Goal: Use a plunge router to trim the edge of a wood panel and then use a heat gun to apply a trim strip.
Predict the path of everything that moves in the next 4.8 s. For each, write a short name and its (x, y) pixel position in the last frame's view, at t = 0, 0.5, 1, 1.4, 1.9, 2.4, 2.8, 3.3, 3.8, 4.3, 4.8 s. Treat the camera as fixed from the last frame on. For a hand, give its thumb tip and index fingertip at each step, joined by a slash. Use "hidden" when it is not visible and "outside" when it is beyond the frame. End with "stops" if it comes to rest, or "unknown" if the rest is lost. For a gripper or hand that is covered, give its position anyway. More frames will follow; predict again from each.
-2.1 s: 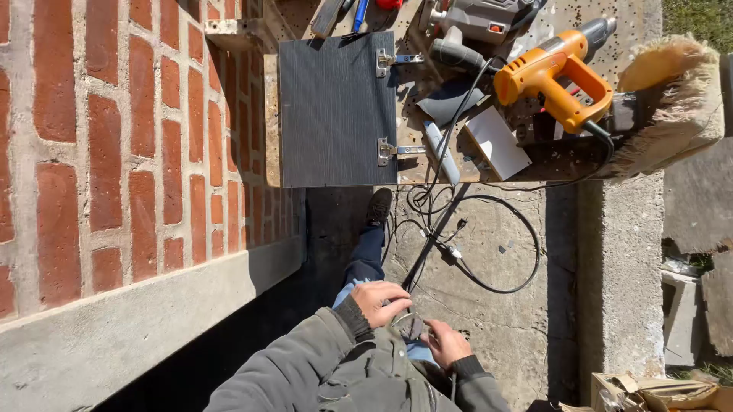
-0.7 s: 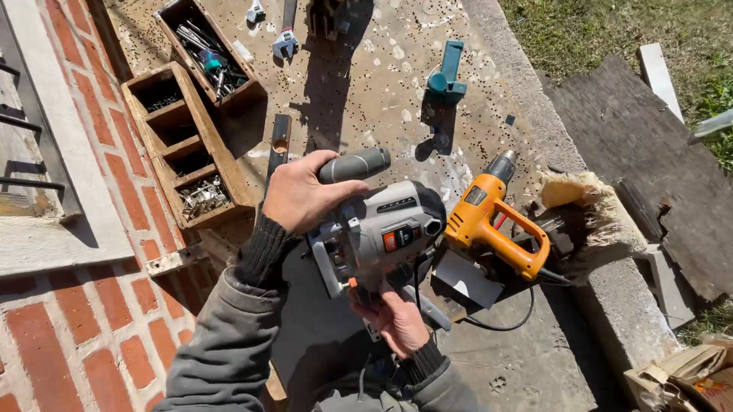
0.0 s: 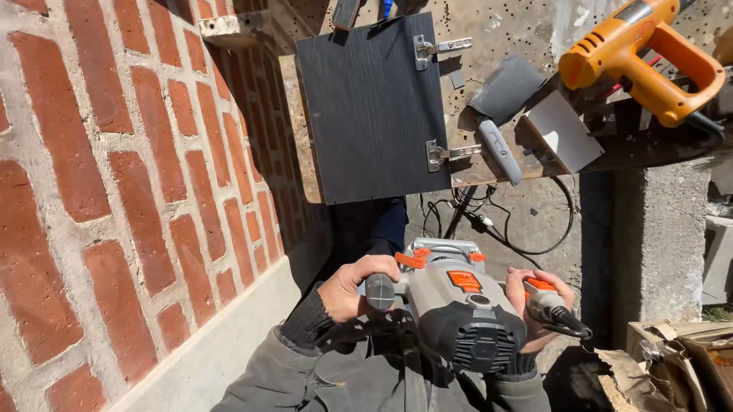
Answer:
grey and orange plunge router: (458, 307) (414, 285) (414, 259) (427, 258) (424, 237) (445, 228) (442, 229) (434, 231) (435, 230) (434, 229) (423, 244)
black wood panel with hinges: (372, 111) (372, 111) (366, 80) (404, 99) (416, 80) stops
left hand: (391, 311)/(396, 279) (308, 189)/(318, 205) (321, 189)/(340, 197) (384, 203)/(389, 216) (383, 146)/(396, 127) (420, 188)/(434, 142) (422, 184)/(427, 150) (420, 153)/(422, 146) (425, 157)/(426, 144) (428, 155)/(425, 142) (425, 148)/(423, 141)
right hand: (513, 273)/(544, 271) (462, 249)/(488, 237) (465, 238)/(488, 231) (481, 240)/(504, 240) (488, 228)/(513, 232) (494, 239)/(529, 237) (488, 242)/(522, 245) (477, 252)/(516, 255) (482, 251)/(510, 255) (485, 249)/(513, 256) (480, 276)/(502, 272)

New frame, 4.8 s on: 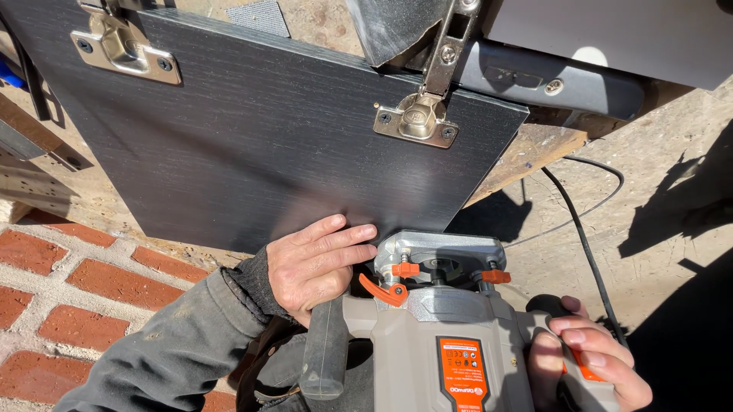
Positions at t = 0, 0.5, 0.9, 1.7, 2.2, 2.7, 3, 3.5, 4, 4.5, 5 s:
grey and orange plunge router: (449, 343) (449, 341) (443, 341) (490, 360) (463, 350) (460, 345) (457, 343) (452, 342) (445, 337) (459, 351) (492, 357)
left hand: (343, 289)/(332, 278) (347, 293)/(334, 276) (346, 307)/(329, 277) (397, 353)/(380, 316) (365, 327)/(345, 292) (362, 310)/(344, 282) (359, 310)/(345, 280) (360, 322)/(343, 282) (356, 330)/(336, 282) (374, 345)/(348, 298) (406, 353)/(388, 312)
right hand: (555, 363)/(591, 352) (572, 362)/(591, 346) (543, 330)/(584, 352) (592, 360)/(634, 381) (548, 380)/(614, 352) (549, 345)/(613, 351) (550, 352)/(611, 352) (545, 351)/(607, 355) (547, 353)/(591, 345) (551, 359)/(602, 359) (586, 351)/(646, 363)

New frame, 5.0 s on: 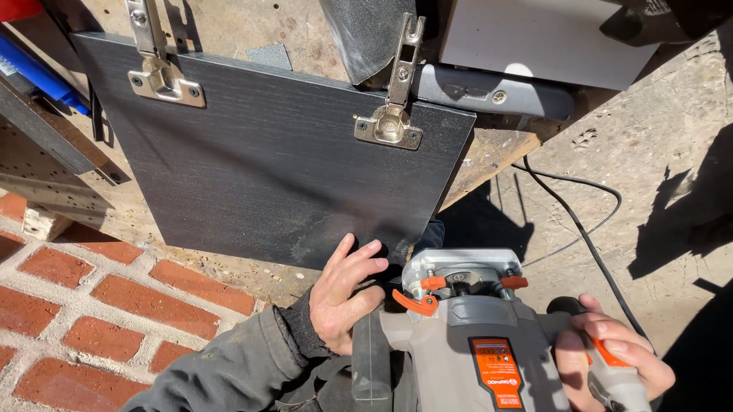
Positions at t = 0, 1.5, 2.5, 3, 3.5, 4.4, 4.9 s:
grey and orange plunge router: (479, 346) (444, 342) (441, 339) (441, 338) (443, 337) (439, 341) (436, 343)
left hand: (392, 336)/(374, 299) (331, 289)/(339, 271) (328, 294)/(333, 274) (332, 294)/(330, 276) (330, 286)/(337, 271) (335, 307)/(332, 282) (294, 300)/(323, 282)
right hand: (566, 334)/(620, 339) (561, 361)/(576, 343) (557, 358)/(567, 340) (532, 321)/(578, 334) (537, 344)/(583, 333) (549, 366)/(582, 339) (540, 359)/(546, 343)

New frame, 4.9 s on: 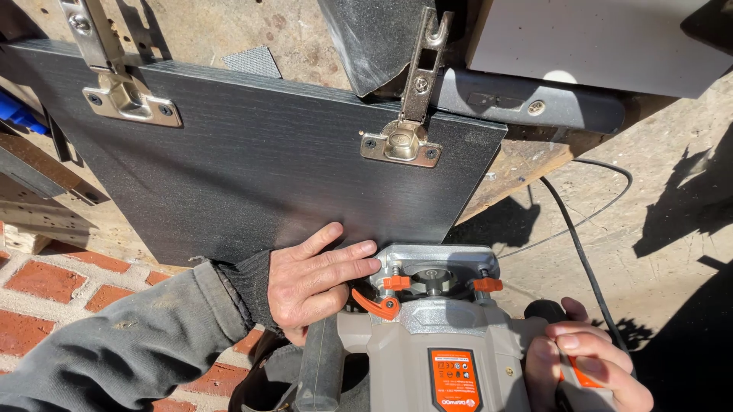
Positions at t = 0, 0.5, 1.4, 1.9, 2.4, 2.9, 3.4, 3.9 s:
grey and orange plunge router: (442, 349) (443, 346) (541, 386) (471, 351) (453, 339) (441, 336) (441, 338) (449, 338)
left hand: (294, 308)/(326, 289) (293, 301)/(329, 289) (446, 394)/(434, 351) (375, 335)/(365, 300) (355, 314)/(349, 284) (343, 288)/(343, 281) (340, 310)/(337, 280) (340, 326)/(338, 281)
right hand: (553, 371)/(560, 356) (549, 348)/(600, 349) (648, 380)/(684, 398) (564, 328)/(613, 339) (534, 354)/(580, 337) (529, 333)/(570, 335) (557, 338)/(566, 339) (544, 343)/(589, 337)

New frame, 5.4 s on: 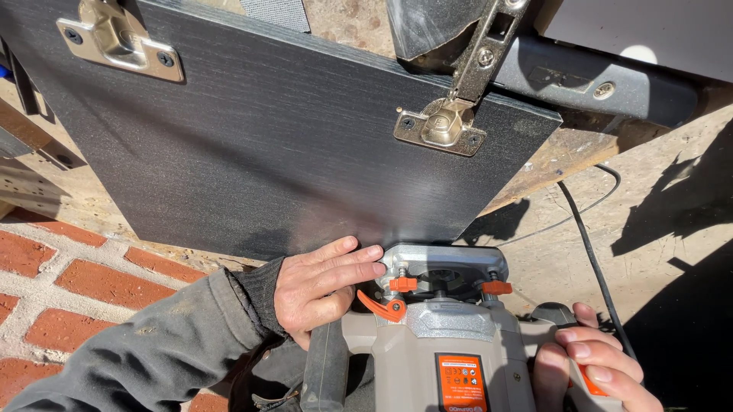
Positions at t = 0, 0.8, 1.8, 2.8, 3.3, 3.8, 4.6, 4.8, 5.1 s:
grey and orange plunge router: (449, 350) (455, 346) outside (443, 376) (450, 353) (454, 344) (451, 342) (449, 339) (452, 335)
black wood panel with hinges: (281, 140) (281, 140) (281, 140) (294, 123) (257, 142) (267, 138) stops
left hand: (352, 341)/(333, 296) (344, 341)/(338, 298) outside/(338, 381) (123, 195)/(60, 190) (263, 262)/(260, 233) (345, 333)/(330, 292) (326, 292)/(316, 286) (324, 286)/(317, 285) (324, 294)/(314, 284)
right hand: (540, 347)/(594, 354) (564, 351)/(604, 353) unknown

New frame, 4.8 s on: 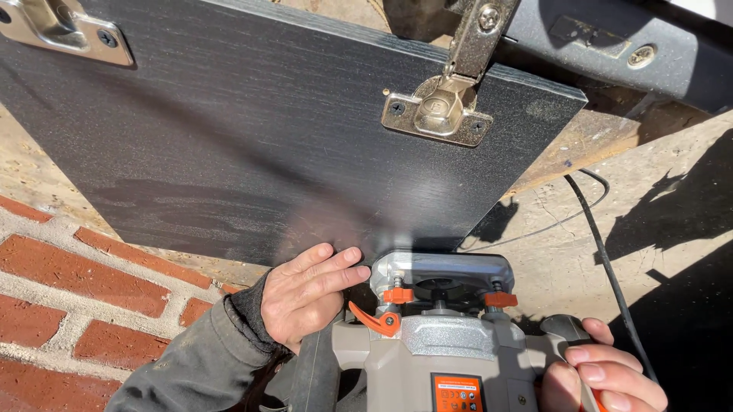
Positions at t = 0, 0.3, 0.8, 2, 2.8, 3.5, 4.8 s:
grey and orange plunge router: (447, 357) (449, 354) (449, 345) outside (457, 390) (458, 379) (453, 379)
left hand: (333, 301)/(327, 299) (333, 309)/(324, 299) (339, 327)/(324, 293) outside/(347, 404) (333, 366)/(317, 344) (340, 312)/(325, 329) (334, 335)/(323, 320)
right hand: (555, 366)/(612, 381) (563, 353)/(607, 377) (566, 347)/(607, 372) outside (564, 398)/outside (560, 383)/outside (566, 387)/outside

